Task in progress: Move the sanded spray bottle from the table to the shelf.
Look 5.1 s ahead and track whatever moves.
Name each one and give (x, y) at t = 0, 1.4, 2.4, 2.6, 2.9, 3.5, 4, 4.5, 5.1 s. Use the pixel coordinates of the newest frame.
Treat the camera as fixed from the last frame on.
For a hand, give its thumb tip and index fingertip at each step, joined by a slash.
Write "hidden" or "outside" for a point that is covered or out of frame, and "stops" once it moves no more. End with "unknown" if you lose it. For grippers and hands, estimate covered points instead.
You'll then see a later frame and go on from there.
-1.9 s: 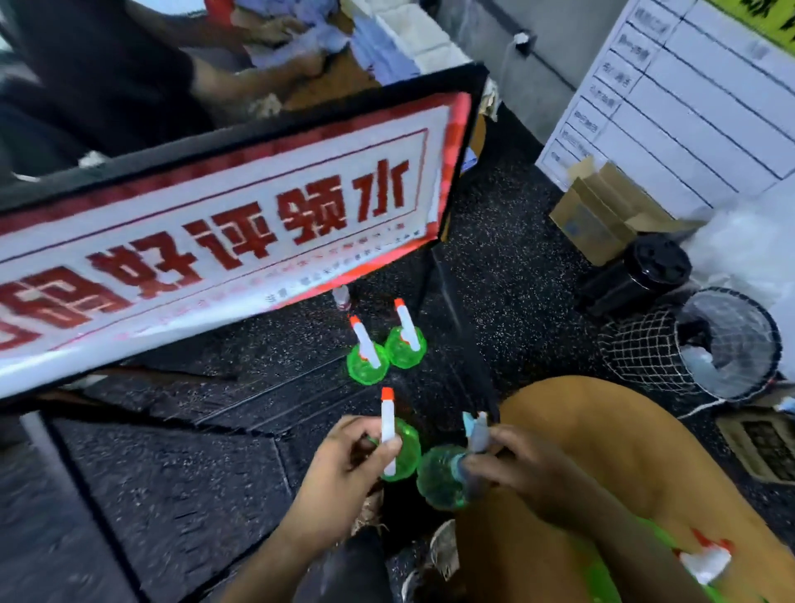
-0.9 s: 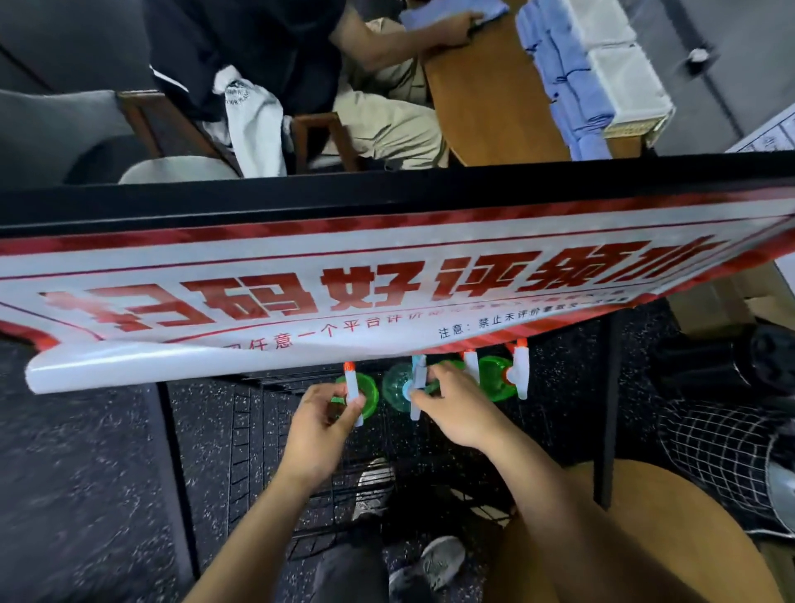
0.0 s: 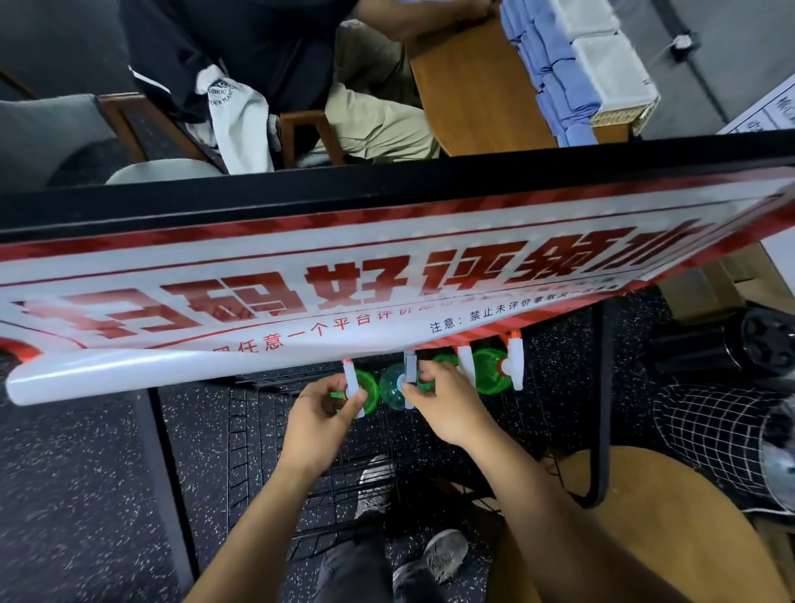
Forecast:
green spray bottle with orange nozzle: hidden outside outside outside outside (609, 583) (424, 486) (295, 429) (303, 398)
green spray bottle with orange nozzle: hidden hidden outside outside outside outside (488, 496) (386, 463) (389, 453)
left hand: (364, 393)/(354, 385) outside outside outside outside outside/(629, 591) (439, 500)/(427, 482) (285, 432)/(292, 436) (292, 393)/(297, 404)
right hand: (405, 381)/(410, 370) outside outside outside outside outside (507, 522)/(508, 518) (381, 481)/(386, 483) (382, 468)/(385, 463)

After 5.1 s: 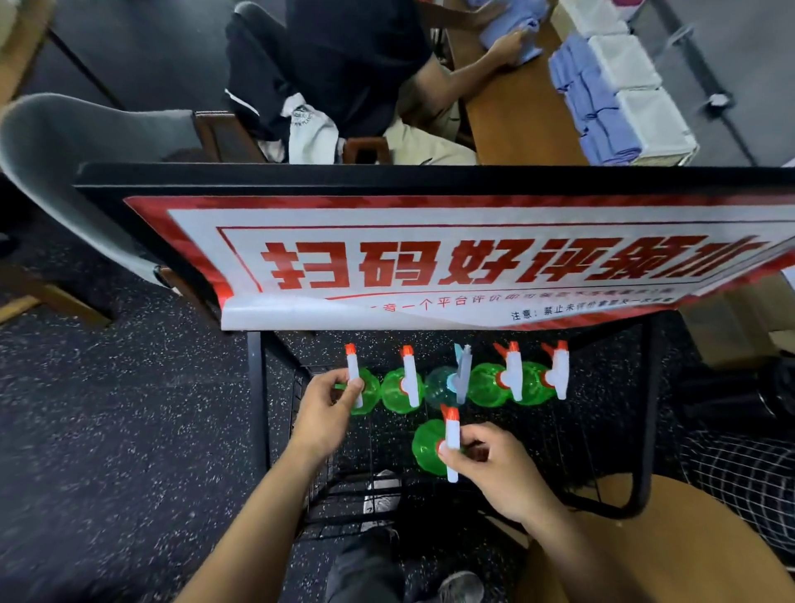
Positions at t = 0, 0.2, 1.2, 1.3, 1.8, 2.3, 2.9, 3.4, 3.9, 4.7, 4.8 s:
green spray bottle with orange nozzle: (439, 445) (444, 447) (507, 451) (521, 448) (537, 428) (532, 429) (540, 432) (541, 425) stops
left hand: (359, 378)/(361, 389) (359, 382)/(364, 394) (378, 389)/(364, 368) (400, 395)/(393, 370) (527, 452)/(519, 428) (555, 464)/(548, 431) (552, 469)/(548, 437) (663, 576)/(677, 541) outside outside outside
right hand: (441, 451)/(443, 447) (448, 454)/(450, 450) (521, 465)/(526, 465) (536, 458)/(540, 458) (558, 432)/(565, 436) (572, 426)/(578, 421) (572, 456)/(585, 442) outside outside outside outside

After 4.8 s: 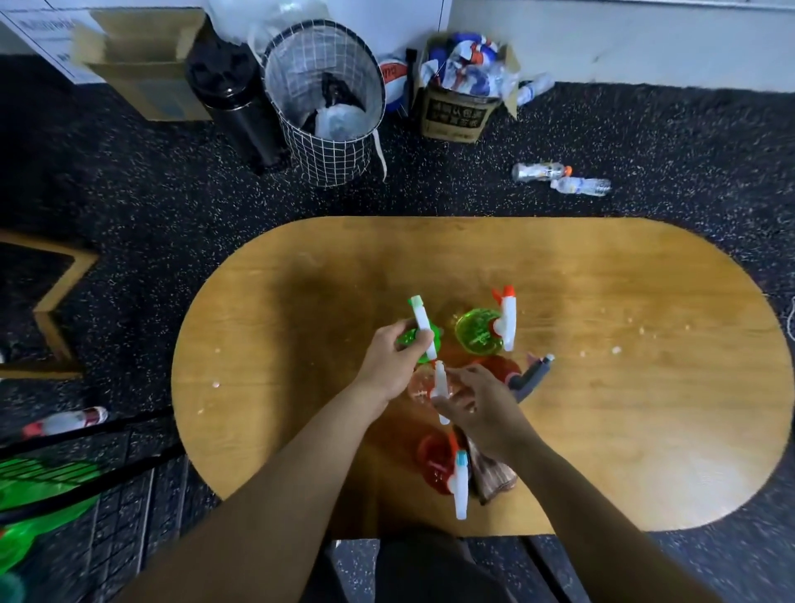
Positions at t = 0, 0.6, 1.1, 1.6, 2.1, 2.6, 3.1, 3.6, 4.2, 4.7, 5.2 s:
green spray bottle with pale green nozzle: (422, 337) (350, 346) (207, 420) (56, 589) outside (47, 589) (63, 586) (75, 573) (75, 573) (76, 573) (52, 590)
clear pink spray bottle: (430, 387) (408, 378) (235, 434) outside outside outside (11, 581) (21, 574) (28, 564) (35, 560) (27, 562)
left hand: (430, 330)/(424, 322) (344, 345)/(341, 338) (118, 473)/(145, 461) outside outside outside outside outside outside outside outside
right hand: (432, 396)/(443, 370) (410, 388)/(417, 373) (217, 449)/(238, 424) outside outside outside outside outside outside outside outside

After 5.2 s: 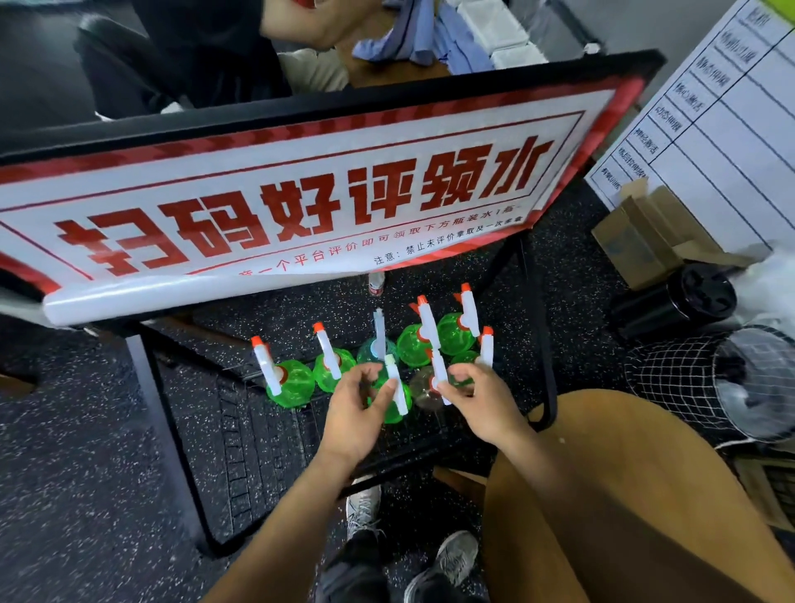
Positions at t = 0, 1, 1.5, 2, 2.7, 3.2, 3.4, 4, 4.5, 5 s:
yellow-green spray bottle with orange nozzle: hidden outside outside outside outside outside (694, 587) (416, 479) (286, 444) (285, 429)
red spray bottle with grey trigger: hidden outside outside outside outside outside outside (474, 498) (349, 440) (348, 414)
left hand: (394, 382)/(384, 379) (658, 540)/(665, 509) outside outside outside outside outside (434, 481)/(431, 493) (283, 428)/(288, 440) (287, 423)/(294, 427)
right hand: (441, 383)/(448, 374) (723, 596)/(751, 564) outside outside outside outside outside (495, 511)/(484, 507) (340, 443)/(338, 447) (331, 410)/(336, 407)

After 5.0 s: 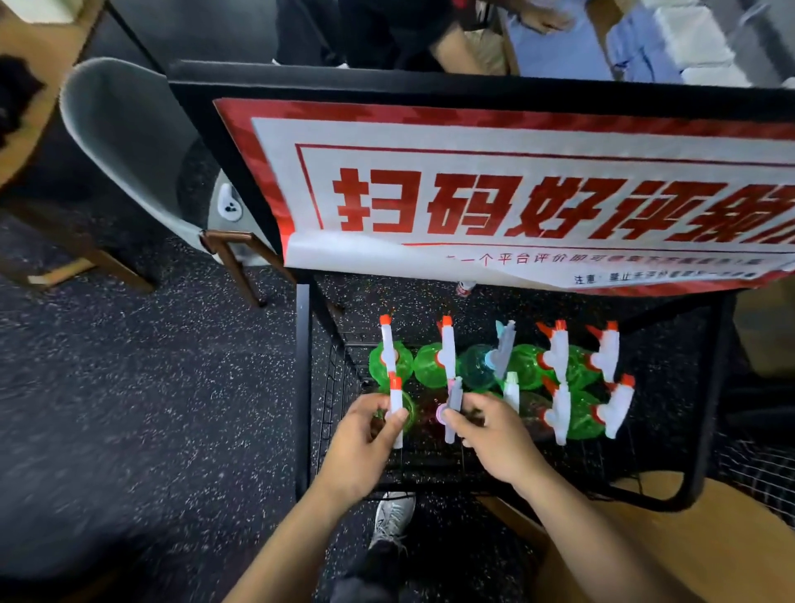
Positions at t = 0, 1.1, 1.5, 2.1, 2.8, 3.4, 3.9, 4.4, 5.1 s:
red spray bottle with white and blue trigger: outside outside outside outside outside outside outside outside (474, 465)
left hand: (404, 410)/(404, 415) (389, 400)/(393, 405) (392, 400)/(392, 407) (398, 414)/(381, 399) outside outside outside outside (496, 482)/(487, 503)
right hand: (442, 409)/(441, 406) (439, 402)/(441, 406) (441, 405)/(445, 406) (464, 443)/(471, 415) outside outside outside outside (598, 597)/(609, 540)

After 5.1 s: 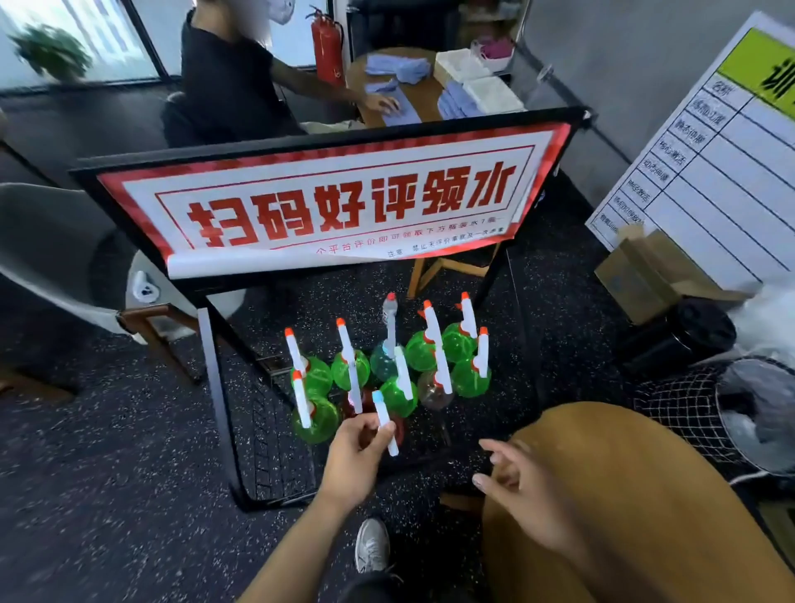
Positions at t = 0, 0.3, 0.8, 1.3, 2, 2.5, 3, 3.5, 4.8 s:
yellow-green spray bottle with orange nozzle: (312, 415) (312, 415) (312, 415) (316, 409) (314, 408) (314, 400) (314, 400) (315, 399) (309, 405)
left hand: (392, 425)/(385, 440) (395, 426)/(388, 446) (388, 422)/(382, 423) (309, 386)/(302, 369) (305, 392)/(295, 385) (294, 353)/(277, 350) (297, 342)/(299, 340) (303, 381)/(282, 377) (370, 434)/(351, 398)
right hand: (475, 478)/(481, 440) (464, 465)/(465, 429) (436, 411)/(435, 382) (391, 344)/(393, 320) (387, 332)/(396, 329) (390, 333)/(399, 318) (433, 314)/(440, 294) (445, 353)/(456, 340) (446, 439)/(449, 405)

